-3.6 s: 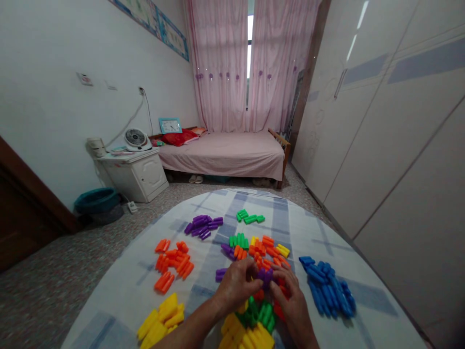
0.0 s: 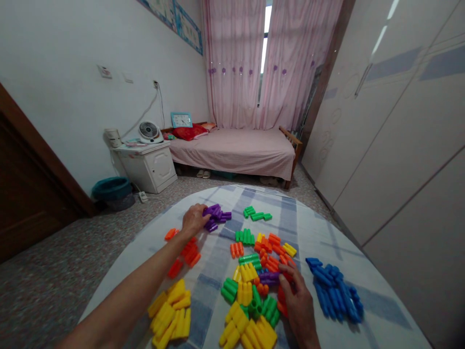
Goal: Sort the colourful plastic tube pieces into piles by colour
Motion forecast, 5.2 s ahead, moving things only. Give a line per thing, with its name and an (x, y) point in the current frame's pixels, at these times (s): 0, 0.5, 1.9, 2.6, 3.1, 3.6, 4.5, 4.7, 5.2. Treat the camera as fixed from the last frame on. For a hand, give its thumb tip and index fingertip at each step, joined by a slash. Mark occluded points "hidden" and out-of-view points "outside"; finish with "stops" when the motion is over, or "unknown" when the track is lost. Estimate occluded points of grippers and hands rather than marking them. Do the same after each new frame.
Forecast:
purple tube piece: (270, 278) (270, 278) (205, 211) hidden hidden hidden hidden hidden hidden
green tube piece: (241, 236) (241, 236) (241, 236) (246, 235) (245, 215) (249, 214) hidden hidden hidden
green tube piece: (250, 238) (250, 238) (250, 238) (250, 238) (250, 238) (250, 238) (254, 208) (257, 208) hidden
left hand: (209, 217)/(208, 213) (235, 243)/(238, 239) (210, 212)/(205, 212) (243, 244)/(246, 231) (245, 221)/(245, 214) (250, 234)/(252, 221) (256, 215)/(256, 204) (259, 215)/(258, 205) (242, 244)/(245, 234)

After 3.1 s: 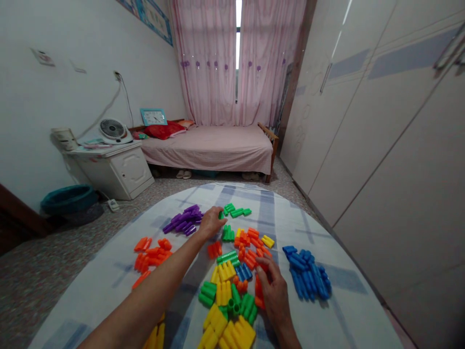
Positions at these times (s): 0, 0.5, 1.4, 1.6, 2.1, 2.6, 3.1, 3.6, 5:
green tube piece: (228, 235) (228, 235) (232, 205) (236, 205) hidden hidden hidden hidden hidden
orange tube piece: (215, 250) (215, 250) (215, 250) (215, 250) (215, 250) (208, 247) (124, 270) stops
orange tube piece: hidden hidden hidden hidden hidden (241, 241) (241, 241) (241, 241) (139, 249)
left hand: (224, 219)/(223, 212) (229, 232)/(231, 219) (235, 211)/(235, 201) (238, 211)/(237, 202) (221, 243)/(224, 233) (208, 255)/(213, 241) (133, 269)/(131, 259) (220, 244)/(220, 236) (141, 253)/(143, 251)

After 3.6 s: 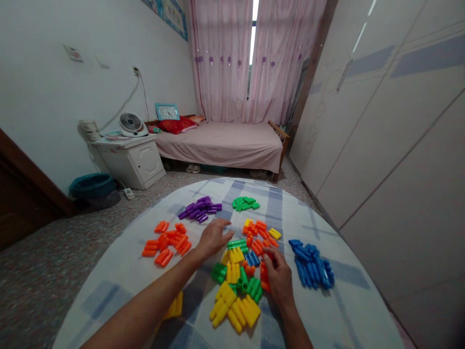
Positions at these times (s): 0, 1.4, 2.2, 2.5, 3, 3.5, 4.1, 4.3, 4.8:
orange tube piece: (250, 231) (161, 229) hidden hidden hidden hidden hidden hidden hidden
orange tube piece: hidden (253, 231) (254, 227) (242, 218) (163, 227) (161, 227) (161, 227) (161, 227) hidden
yellow tube piece: (248, 223) (248, 223) (248, 223) (248, 223) (248, 223) (248, 223) (242, 221) (206, 231) (155, 273)
left hand: (231, 232)/(230, 225) (162, 233)/(163, 232) (255, 228)/(253, 224) (244, 222)/(245, 218) (159, 231)/(164, 226) (224, 222)/(229, 218) (241, 228)/(242, 220) (208, 237)/(209, 224) (150, 280)/(156, 266)

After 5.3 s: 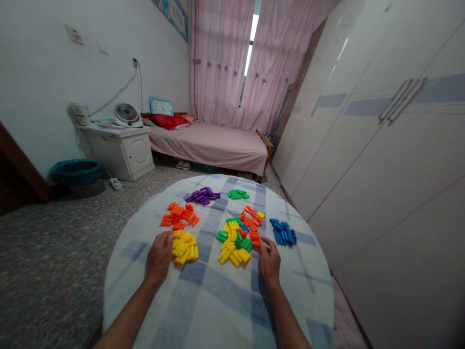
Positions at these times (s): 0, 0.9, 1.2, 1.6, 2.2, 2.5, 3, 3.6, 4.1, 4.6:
bunch of yellow tube pieces: (227, 252) (226, 251) (172, 247) (173, 249) (165, 257) (165, 257) (165, 257) (165, 257) (165, 257) hidden
yellow tube piece: (236, 258) (236, 258) (236, 258) (236, 258) (237, 258) (211, 258) (193, 271) (164, 291) (164, 291) hidden
yellow tube piece: (244, 256) (244, 256) (244, 256) (244, 256) (244, 256) (244, 256) (244, 256) (244, 256) (243, 260) (175, 249)
left hand: (171, 237)/(174, 233) (224, 257)/(224, 244) (176, 252)/(171, 240) (176, 253)/(173, 241) (238, 263)/(237, 255) (211, 262)/(214, 249) (178, 262)/(176, 248) (223, 265)/(230, 256) (245, 265)/(245, 258) (179, 252)/(178, 242)
right hand: (263, 245)/(260, 239) (261, 259)/(256, 255) stops

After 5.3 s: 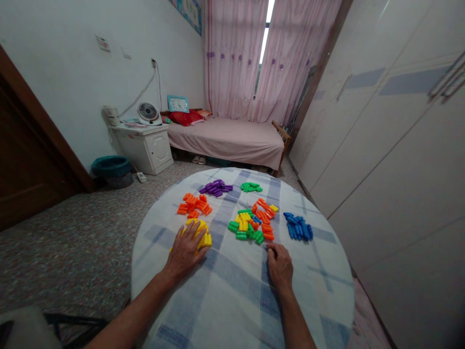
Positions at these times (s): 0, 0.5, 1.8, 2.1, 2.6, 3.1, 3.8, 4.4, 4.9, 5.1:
yellow tube piece: (243, 226) (244, 225) (184, 227) hidden hidden hidden hidden hidden hidden hidden
yellow tube piece: (246, 217) (246, 217) (246, 217) (246, 217) (248, 217) (206, 210) (183, 225) hidden hidden hidden
orange tube piece: hidden hidden hidden hidden hidden (255, 208) (255, 208) (255, 206) (238, 195) (211, 195)
left hand: (205, 247)/(206, 232) (241, 232)/(246, 225) (184, 227)/(184, 224) (201, 220)/(201, 211) (247, 222)/(249, 216) (205, 215)/(206, 207) (187, 222)/(185, 214) (257, 208)/(253, 202) (237, 197)/(237, 193) (211, 195)/(212, 194)
right hand: (271, 250)/(266, 247) (271, 250)/(266, 247) (270, 250)/(266, 247) (271, 250)/(266, 247) (270, 250)/(266, 248) (270, 250)/(266, 247) (274, 246)/(269, 244) (274, 228)/(270, 226) stops

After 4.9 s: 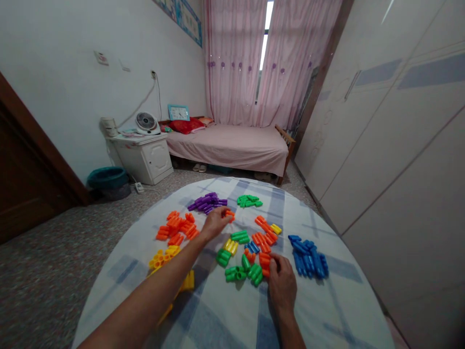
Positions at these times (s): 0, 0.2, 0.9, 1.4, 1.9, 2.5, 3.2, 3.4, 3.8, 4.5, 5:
orange tube piece: (230, 215) (196, 216) hidden hidden hidden hidden hidden hidden hidden hidden hidden
orange tube piece: (260, 221) (260, 221) (260, 221) (259, 222) (216, 203) hidden hidden hidden hidden hidden hidden
orange tube piece: (266, 228) (266, 228) (266, 228) (266, 228) (266, 228) (266, 228) (263, 228) (245, 219) (198, 219) hidden hidden
yellow tube piece: (276, 229) (276, 229) (276, 229) (276, 229) (276, 229) (276, 229) (276, 229) (276, 229) (276, 229) (277, 231) (225, 222)
left hand: (229, 217)/(230, 212) (197, 216)/(200, 214) (246, 223)/(251, 217) (255, 224)/(257, 223) (224, 212)/(224, 202) (196, 206)/(198, 203) (265, 232)/(263, 229) (243, 223)/(244, 219) (199, 219)/(201, 219) (273, 232)/(281, 234) (225, 226)/(229, 222)
right hand: (274, 261)/(269, 256) (273, 261)/(269, 256) (273, 261)/(269, 257) (273, 260)/(268, 257) (273, 260)/(270, 257) (273, 260)/(269, 257) (273, 260)/(268, 257) (273, 260)/(269, 257) (273, 260)/(269, 257) (284, 259)/(276, 254) (280, 257)/(271, 255)

